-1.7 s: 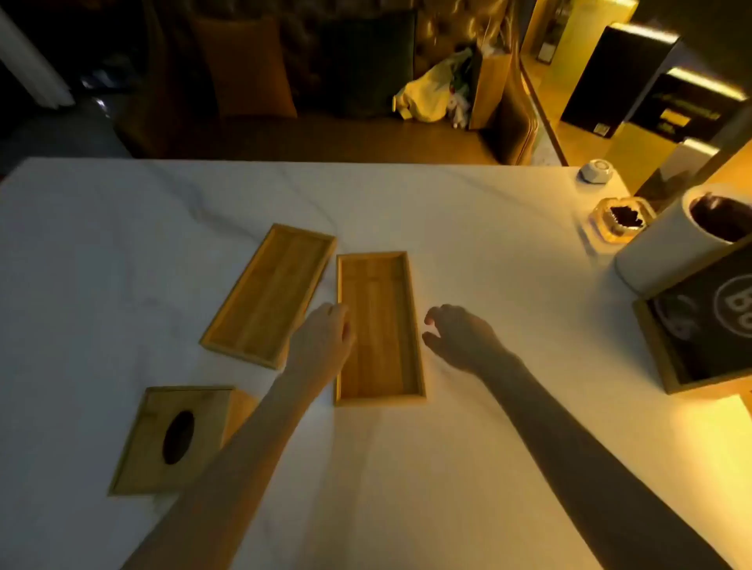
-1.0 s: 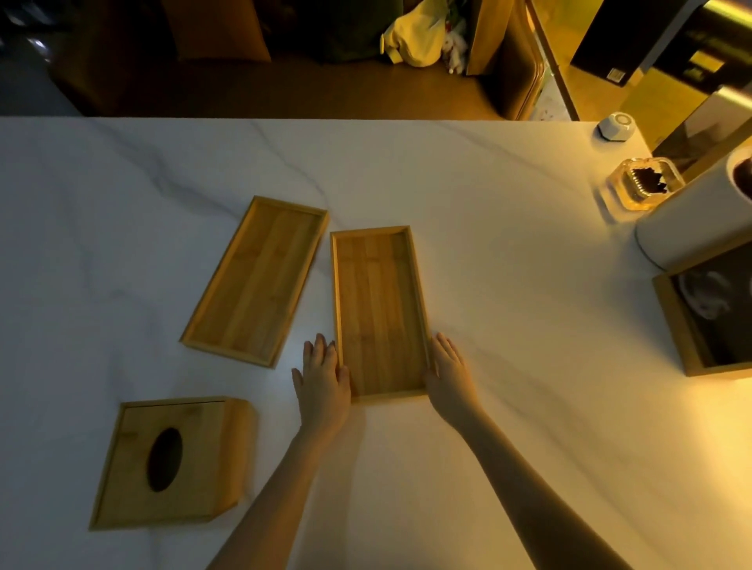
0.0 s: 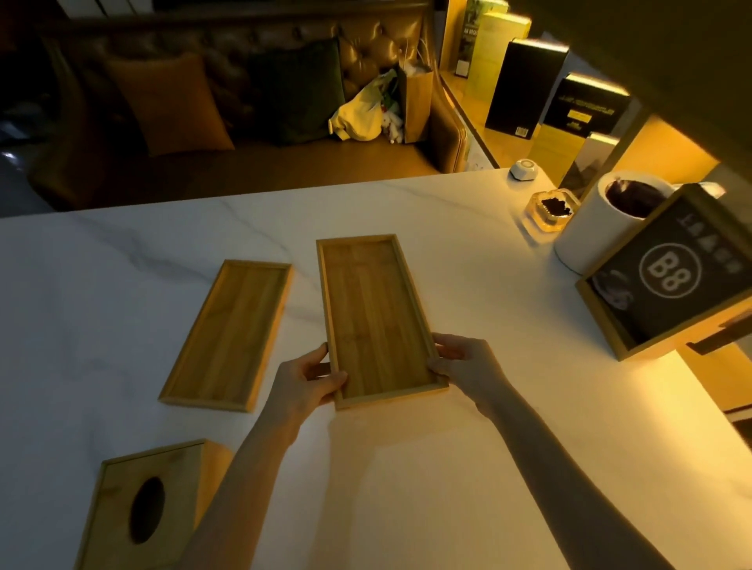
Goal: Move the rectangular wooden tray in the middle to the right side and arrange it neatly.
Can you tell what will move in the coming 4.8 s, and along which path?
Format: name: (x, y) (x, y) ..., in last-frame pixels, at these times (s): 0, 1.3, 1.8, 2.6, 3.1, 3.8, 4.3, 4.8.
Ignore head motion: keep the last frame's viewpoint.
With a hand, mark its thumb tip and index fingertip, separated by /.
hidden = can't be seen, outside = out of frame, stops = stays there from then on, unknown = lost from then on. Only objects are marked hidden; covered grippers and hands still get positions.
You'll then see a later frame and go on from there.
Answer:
rectangular wooden tray: (376, 319) (542, 301) (542, 306) (541, 304) (548, 304) stops
left hand: (345, 376)/(335, 341) (533, 339)/(511, 319) (534, 339)/(521, 321) (536, 344)/(517, 324) (554, 363)/(523, 332) (550, 366)/(531, 334) (551, 367)/(532, 333) (545, 358)/(528, 352)
right hand: (429, 359)/(427, 335) (607, 343)/(592, 325) (607, 345)/(596, 327) (595, 373)/(595, 341) (599, 388)/(602, 366) (606, 386)/(604, 373) (600, 391)/(602, 375) (583, 365)/(581, 352)

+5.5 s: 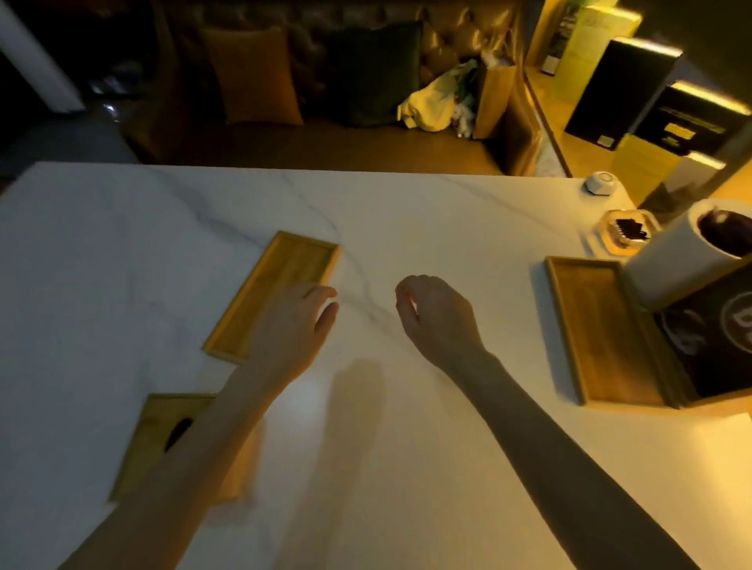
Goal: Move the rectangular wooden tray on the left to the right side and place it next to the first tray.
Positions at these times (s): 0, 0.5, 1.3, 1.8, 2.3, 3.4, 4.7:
rectangular wooden tray: (273, 294) (273, 294) (283, 302) (317, 282) (474, 294) (513, 319) (518, 321)
left hand: (336, 305)/(331, 297) (227, 329)/(219, 291) (216, 324)/(232, 308) (260, 310)/(268, 288) (435, 336)/(435, 310) (486, 362)/(476, 337) (503, 398)/(486, 370)
right hand: (402, 290)/(402, 292) (280, 336)/(317, 304) (282, 338)/(293, 321) (342, 304)/(337, 288) (528, 332)/(518, 305) (568, 365)/(561, 351) (560, 435)/(570, 388)

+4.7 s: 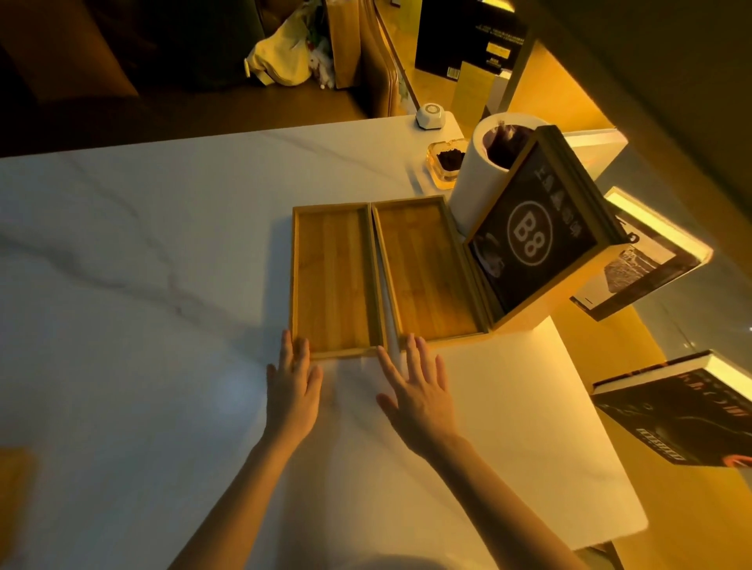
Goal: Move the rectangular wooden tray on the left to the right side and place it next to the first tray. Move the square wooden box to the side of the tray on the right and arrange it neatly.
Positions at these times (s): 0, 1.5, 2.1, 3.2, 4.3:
left hand: (318, 365)/(304, 339) (336, 386)/(317, 343) (380, 353)/(364, 340) (381, 350)/(370, 329) (110, 345)/(129, 348)
right hand: (374, 389)/(379, 338) (381, 385)/(390, 339) (416, 373)/(435, 329) (415, 366)/(434, 323) (191, 308)/(205, 308)

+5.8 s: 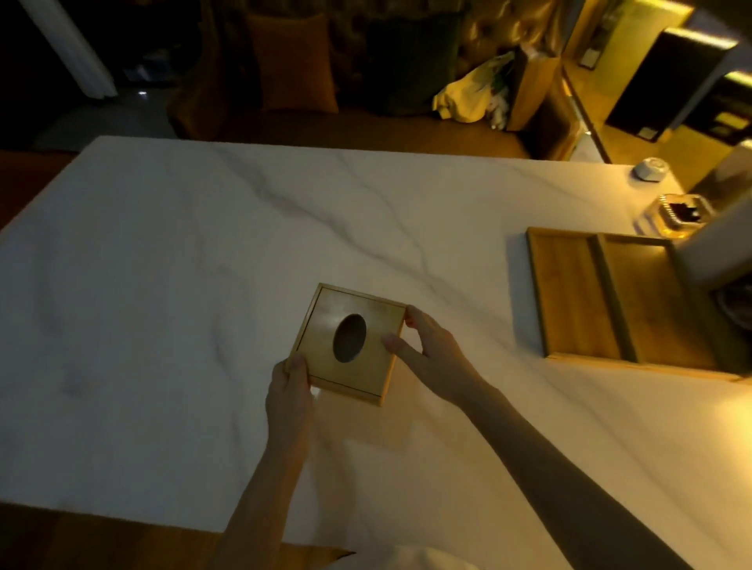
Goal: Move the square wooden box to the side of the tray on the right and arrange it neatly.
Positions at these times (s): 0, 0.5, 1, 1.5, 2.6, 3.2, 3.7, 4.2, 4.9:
square wooden tissue box: (350, 340) (601, 325) outside outside outside outside outside outside outside
left hand: (296, 352)/(307, 357) (507, 315)/(503, 324) (696, 385)/(691, 401) (713, 412)/(698, 416) outside/(731, 387) outside/(738, 403) outside outside outside
right hand: (384, 331)/(397, 303) (626, 332)/(619, 310) outside outside outside outside outside outside outside

